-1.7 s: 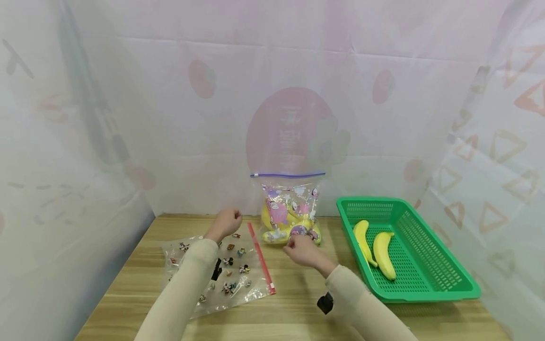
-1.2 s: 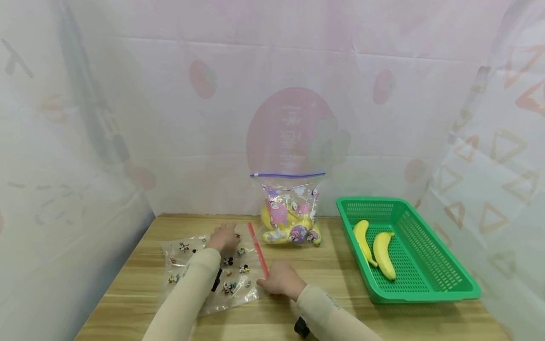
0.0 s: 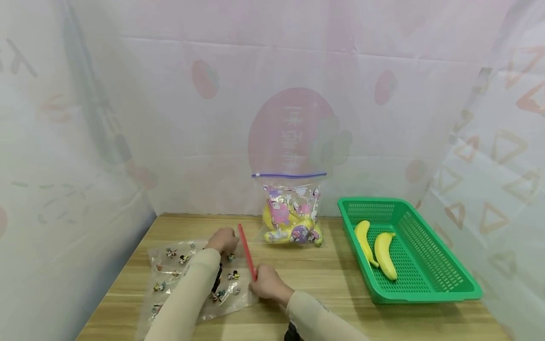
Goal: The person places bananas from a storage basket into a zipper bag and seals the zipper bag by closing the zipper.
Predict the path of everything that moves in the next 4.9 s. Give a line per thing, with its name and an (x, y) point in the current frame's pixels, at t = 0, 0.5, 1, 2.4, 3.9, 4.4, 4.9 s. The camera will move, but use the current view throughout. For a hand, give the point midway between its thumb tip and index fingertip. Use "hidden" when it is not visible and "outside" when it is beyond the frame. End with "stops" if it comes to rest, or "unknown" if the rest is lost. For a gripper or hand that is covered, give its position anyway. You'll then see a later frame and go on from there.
clear cartoon-print bag with red zipper: (213, 276) (212, 271) (218, 266) (233, 263) (247, 265) (251, 265) (260, 262)
left hand: (230, 239) (233, 239) (240, 235) (253, 236) (256, 238) (259, 241) (253, 234)
right hand: (247, 283) (246, 281) (244, 275) (255, 260) (275, 248) (281, 243) (291, 239)

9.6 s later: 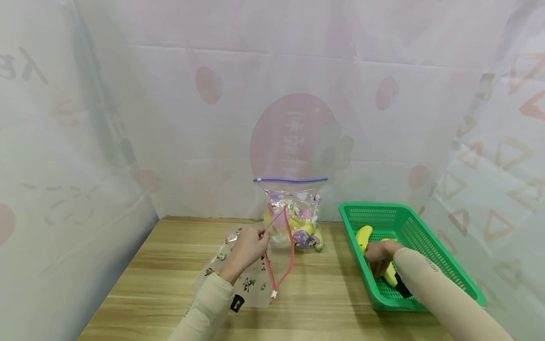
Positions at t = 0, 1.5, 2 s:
right hand: (360, 264) (349, 229) unknown

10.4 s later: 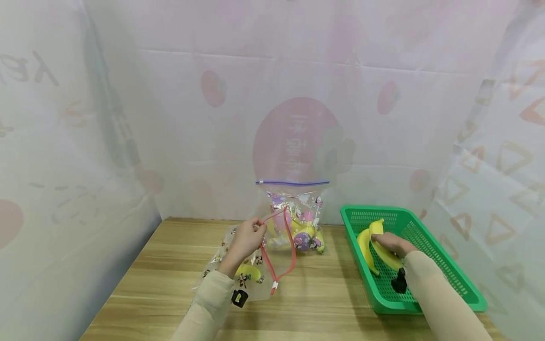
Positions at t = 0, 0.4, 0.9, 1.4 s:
large yellow banana: (381, 248) (375, 239) (364, 232) hidden
right hand: (367, 242) (361, 234) (350, 225) unknown

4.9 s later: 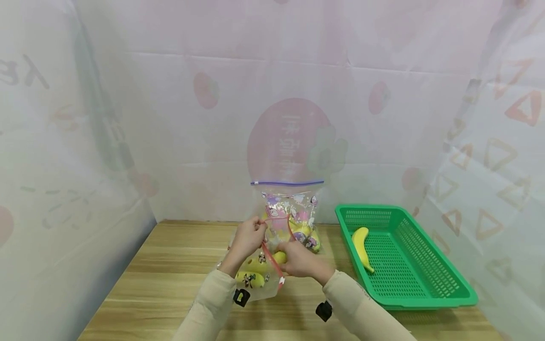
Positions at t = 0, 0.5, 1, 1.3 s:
large yellow banana: (266, 261) (258, 265) (252, 265) (253, 265)

